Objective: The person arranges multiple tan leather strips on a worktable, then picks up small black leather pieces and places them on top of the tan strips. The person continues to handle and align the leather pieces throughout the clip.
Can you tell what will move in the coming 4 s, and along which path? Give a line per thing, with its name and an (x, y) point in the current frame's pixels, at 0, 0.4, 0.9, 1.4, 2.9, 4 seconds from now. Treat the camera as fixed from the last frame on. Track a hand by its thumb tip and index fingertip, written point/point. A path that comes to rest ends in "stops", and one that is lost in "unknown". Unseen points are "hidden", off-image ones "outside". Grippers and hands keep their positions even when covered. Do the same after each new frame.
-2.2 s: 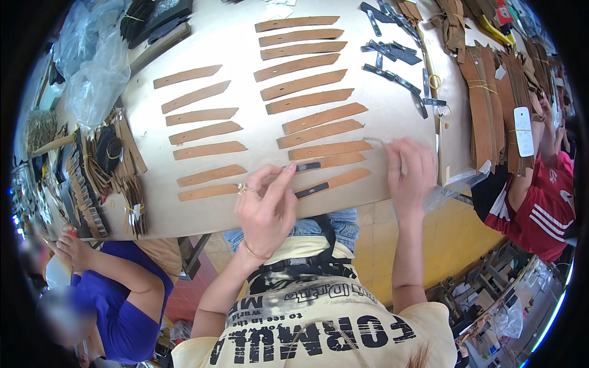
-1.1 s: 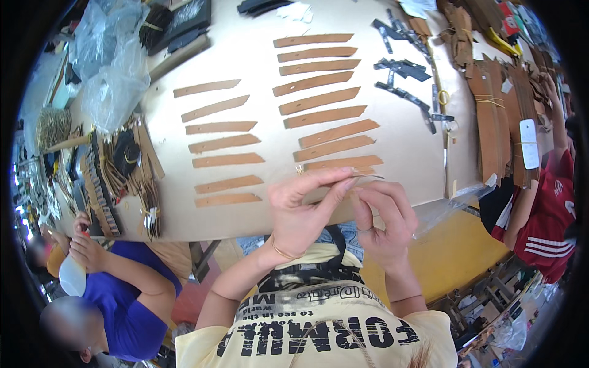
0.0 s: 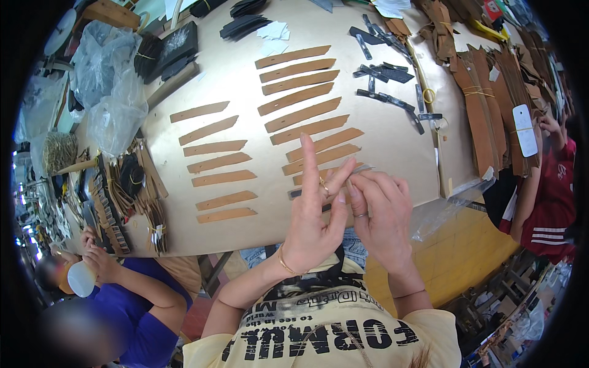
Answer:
small black leather piece: (360, 169) (361, 166) (344, 176) (359, 183) (322, 215) (320, 179)
left hand: (335, 194)/(300, 136) (334, 190)/(300, 133) (337, 179)/(299, 126) (349, 174)/(324, 125) (330, 217)/(330, 205) (306, 184)/(303, 178)
right hand: (351, 190)/(353, 178) (352, 184)/(353, 174) (349, 188)/(350, 177) (369, 197)/(371, 191) (347, 243)/(360, 206) (330, 182)/(335, 180)

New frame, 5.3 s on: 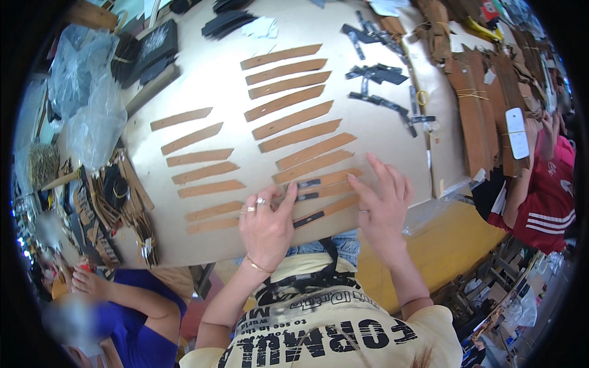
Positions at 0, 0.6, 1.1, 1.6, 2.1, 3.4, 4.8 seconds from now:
small black leather piece: (377, 100) (371, 98) (348, 173) (300, 182) (295, 176) (298, 174) (288, 180)
left hand: (280, 208)/(294, 186) (295, 192)/(309, 175) (328, 181)/(333, 170) (289, 190)/(289, 184) (285, 186)/(280, 184) (285, 191)/(286, 175) (291, 197)/(302, 176)
right hand: (367, 187)/(355, 168) (380, 109)/(373, 82) (353, 172)/(356, 159) (312, 184)/(316, 179) (314, 173)/(319, 170) (312, 178)/(309, 164) (401, 119)/(403, 111)

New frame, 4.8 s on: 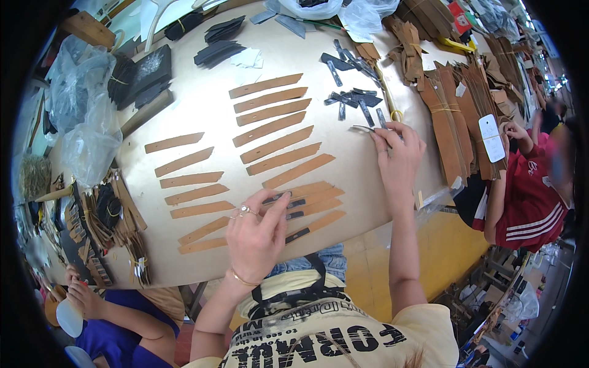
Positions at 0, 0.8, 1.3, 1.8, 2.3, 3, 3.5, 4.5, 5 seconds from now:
small black leather piece: (364, 129) (281, 182) (281, 180) (279, 181) stops
small black leather piece: (382, 141) (382, 141) (382, 141) (382, 141) (382, 141) (334, 185) (271, 174) (264, 167) (263, 167)
left hand: (278, 216)/(287, 196) (274, 190)/(271, 186) (276, 189)/(273, 185) (277, 195)/(277, 180) (260, 210)/(272, 182) (307, 207)/(302, 186) (268, 180)/(266, 174) (261, 177)/(258, 178) (261, 174)/(257, 179)
right hand: (377, 138)/(379, 131) (297, 180)/(297, 156) (297, 179)/(305, 161) (308, 190)/(290, 177) (349, 174)/(354, 158) (351, 187)/(353, 183) (286, 177)/(286, 163) (281, 165)/(291, 153) (280, 165)/(292, 153)

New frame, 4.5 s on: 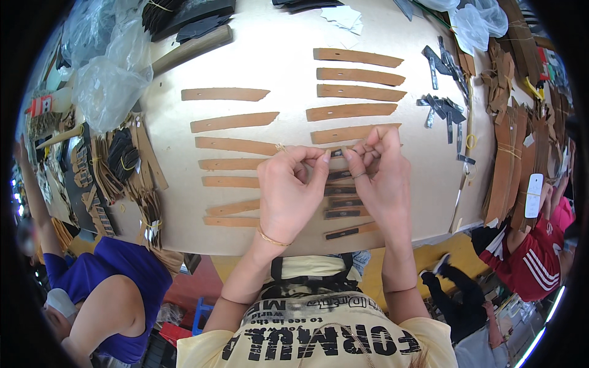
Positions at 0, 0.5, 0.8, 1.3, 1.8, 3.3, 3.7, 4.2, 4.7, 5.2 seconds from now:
small black leather piece: (450, 130) (450, 130) (450, 130) (450, 130) (450, 129) (426, 194) (420, 198) (389, 154) (424, 190) (389, 177)
left hand: (324, 160)/(319, 159) (324, 156)/(318, 161) (322, 154)/(317, 155) (312, 179)/(322, 154) (306, 174)/(326, 156) (403, 208)/(418, 190) (398, 201)/(407, 189) (361, 163)/(373, 148) (394, 203)/(409, 188) (367, 178)/(380, 169)
right hand: (349, 152)/(366, 143) (348, 152)/(366, 144) (347, 155)/(362, 149) (341, 176)/(353, 149) (445, 147)/(459, 131) (411, 209)/(414, 201) (406, 211)/(411, 205) (439, 177)/(441, 178) (404, 212)/(404, 201) (426, 192)/(426, 191)

